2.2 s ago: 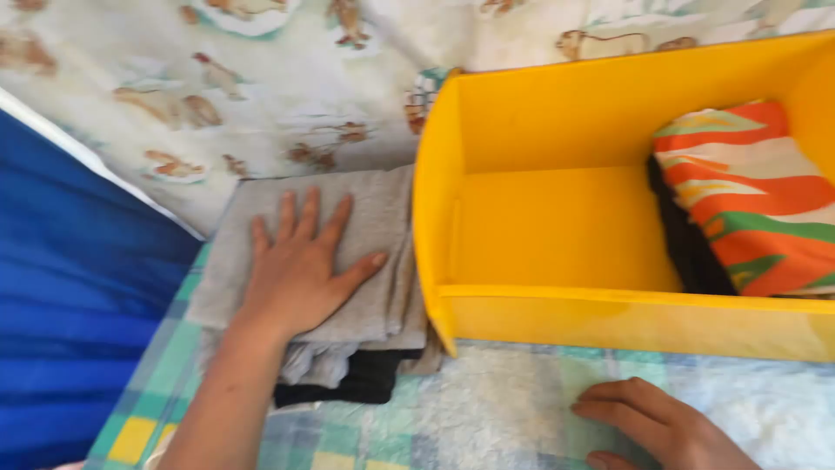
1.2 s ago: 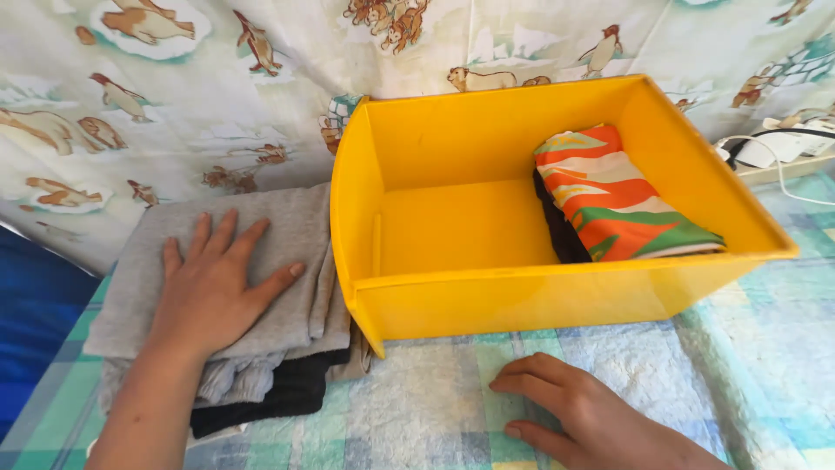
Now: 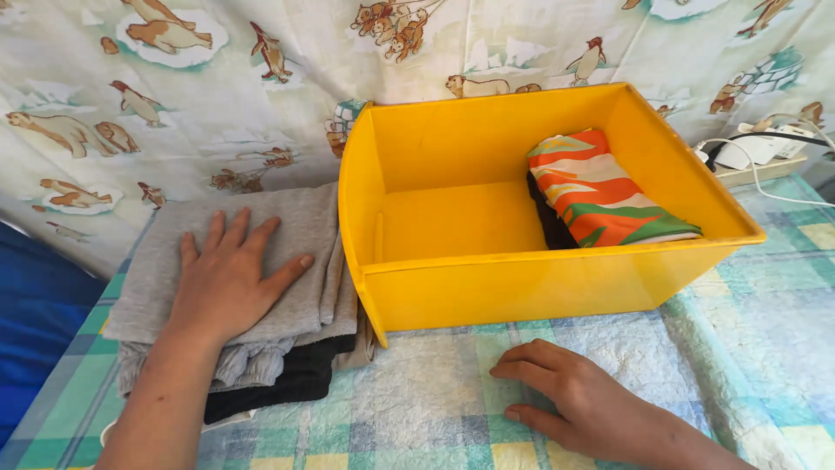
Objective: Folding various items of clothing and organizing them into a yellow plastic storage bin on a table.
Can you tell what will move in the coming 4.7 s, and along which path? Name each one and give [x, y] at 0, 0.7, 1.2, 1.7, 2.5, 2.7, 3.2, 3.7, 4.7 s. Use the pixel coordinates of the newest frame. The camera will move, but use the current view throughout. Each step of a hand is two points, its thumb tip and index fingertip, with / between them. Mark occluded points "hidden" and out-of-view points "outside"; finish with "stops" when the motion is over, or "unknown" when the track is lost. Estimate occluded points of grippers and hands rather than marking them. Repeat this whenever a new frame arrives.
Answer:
orange, green and white patterned garment: [595, 192] [595, 192] [595, 192] [595, 192] [595, 192] [595, 192] [604, 212] [620, 206] [716, 119]
left hand: [308, 258]/[275, 220] [256, 115]/[231, 75] outside outside [487, 225]/[467, 201] [485, 227]/[470, 198] [483, 229]/[471, 181] [484, 231]/[472, 181] [457, 197]/[443, 134]
right hand: [507, 411]/[492, 378] [437, 438]/[410, 415] unknown

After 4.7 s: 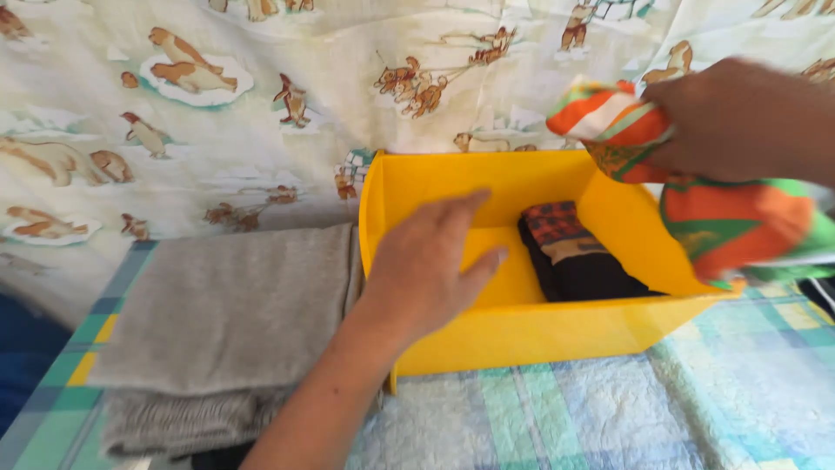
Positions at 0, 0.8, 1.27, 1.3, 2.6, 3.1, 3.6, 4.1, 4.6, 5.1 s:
orange, green and white patterned garment: [698, 189] [508, 415] [502, 399] [503, 400] [511, 420] stops
black shirt with red plaid print: [577, 258] [577, 258] [577, 258] [577, 258] [577, 258] [577, 258] [577, 258] [586, 251] [589, 257] [593, 265]
left hand: [500, 250]/[484, 192] [472, 451]/[480, 424] [418, 435]/[427, 413] [417, 434]/[426, 413] [481, 425]/[489, 385] [476, 402]/[492, 380] [487, 396]/[491, 378] [477, 397]/[492, 381] [478, 400]/[492, 382] [475, 406]/[491, 385]
right hand: [639, 173]/[672, 131] [542, 415]/[520, 398] [570, 429]/[535, 402] [573, 432]/[539, 403] [543, 437]/[522, 374] [651, 410]/[621, 388] [532, 238]/[578, 227] [531, 232]/[577, 230] [542, 231]/[565, 223] [562, 246]/[534, 221]

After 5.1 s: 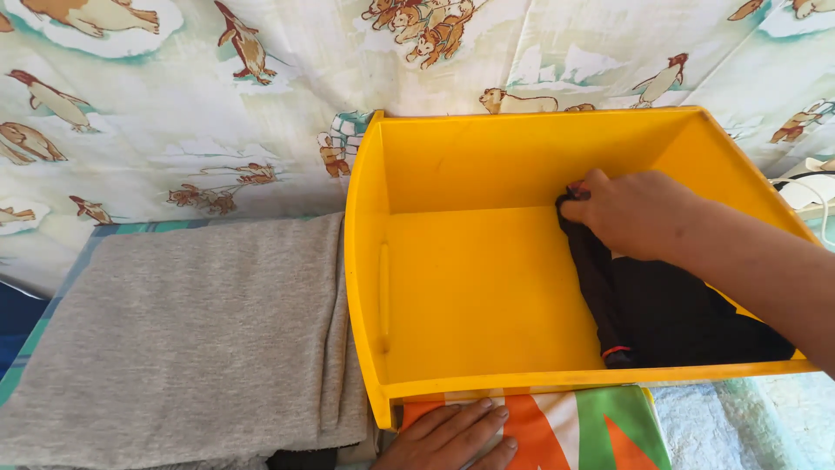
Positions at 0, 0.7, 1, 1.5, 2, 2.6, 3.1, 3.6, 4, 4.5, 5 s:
black shirt with red plaid print: [659, 285] [663, 290] [663, 289] [698, 256] outside outside outside outside outside [591, 404] [591, 404]
left hand: [488, 463]/[510, 438] [492, 448]/[515, 433] [489, 451]/[512, 435] outside/[512, 443] outside/[515, 460] outside/[395, 368] outside/[436, 431] outside/[412, 415] outside outside/[536, 460] outside/[528, 445]
right hand: [610, 242]/[574, 208] [629, 261]/[603, 259] [625, 254]/[613, 252] [684, 215]/[660, 198] outside outside outside outside/[611, 443] outside/[614, 452] outside/[627, 453] outside/[556, 427]

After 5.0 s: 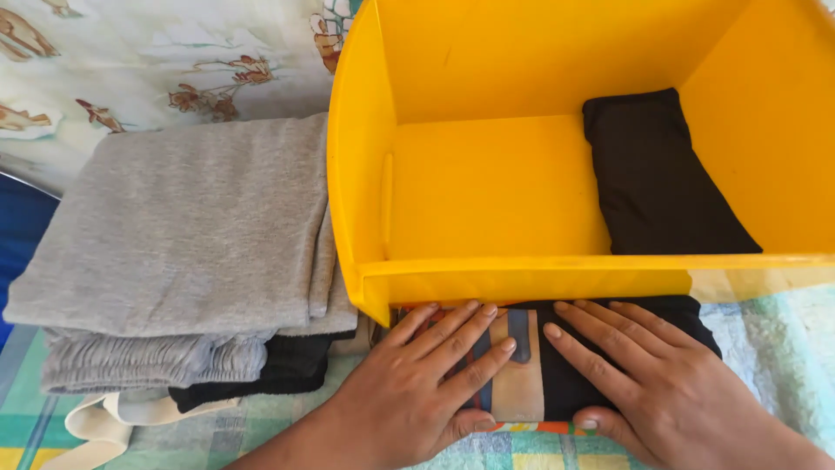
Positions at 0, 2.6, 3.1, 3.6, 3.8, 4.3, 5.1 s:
black garment with purple stripe: [656, 179] [572, 201] [552, 202] [566, 193] [582, 161] [722, 228] [558, 369]
right hand: [572, 425]/[548, 332] [531, 255]/[539, 137] [558, 247]/[514, 159] [563, 189]/[556, 172] [570, 160]/[570, 134] [834, 126]/outside [576, 391]/[525, 308]

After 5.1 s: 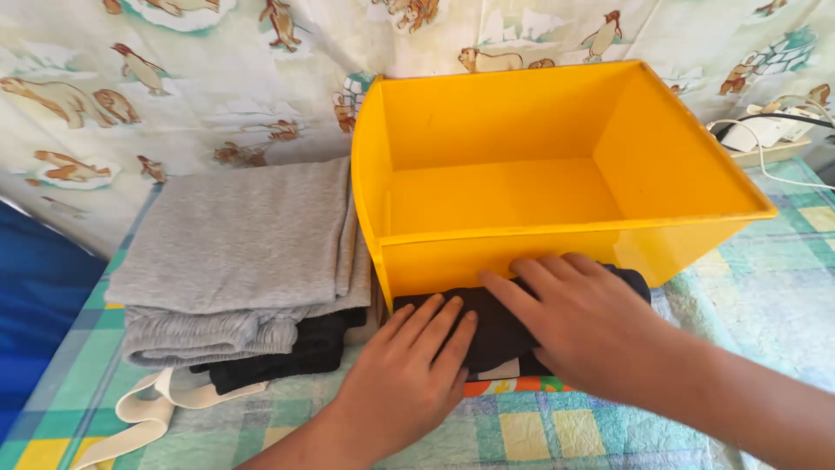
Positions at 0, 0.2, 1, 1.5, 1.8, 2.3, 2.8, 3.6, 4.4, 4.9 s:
black garment with purple stripe: [515, 320] [518, 318] [525, 318] [537, 326] stops
left hand: [470, 369]/[476, 317] [467, 372]/[474, 321] [425, 348]/[448, 321] [492, 362]/[499, 307] [480, 352]/[484, 297] [449, 378]/[462, 323] [443, 402]/[433, 329] [496, 375]/[489, 300] [488, 369]/[486, 302] [493, 365]/[488, 299]
right hand: [533, 342]/[488, 276] [588, 360]/[548, 295] [632, 326]/[586, 302] [562, 370]/[553, 293] [553, 350]/[561, 272] [588, 394]/[588, 332] [604, 400]/[638, 307] [505, 395]/[500, 313] [506, 383]/[506, 302] [508, 377]/[510, 295]

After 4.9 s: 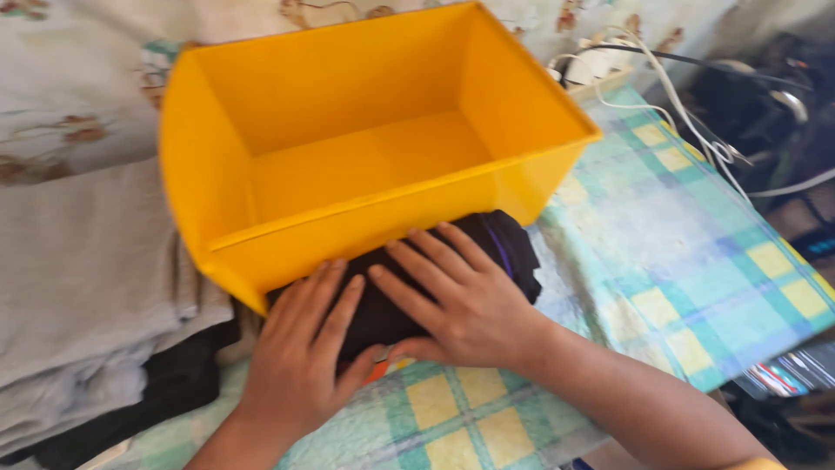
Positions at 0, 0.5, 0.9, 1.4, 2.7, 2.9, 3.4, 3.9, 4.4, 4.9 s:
folded gray sweatpants: [89, 287] [89, 287] [89, 287] [89, 287] [67, 259] [66, 255] outside [9, 124] [369, 238] [405, 171]
left hand: [380, 346]/[360, 280] [384, 359]/[367, 285] [154, 418]/[72, 319] [58, 406]/[10, 322] [37, 344]/[27, 254] [23, 360]/[31, 266] outside unknown
right hand: [387, 356]/[374, 270] [385, 350]/[375, 271] [391, 347]/[378, 269] [395, 355]/[381, 275] [400, 358]/[385, 277] [403, 356]/[385, 275] [401, 366]/[377, 289] unknown

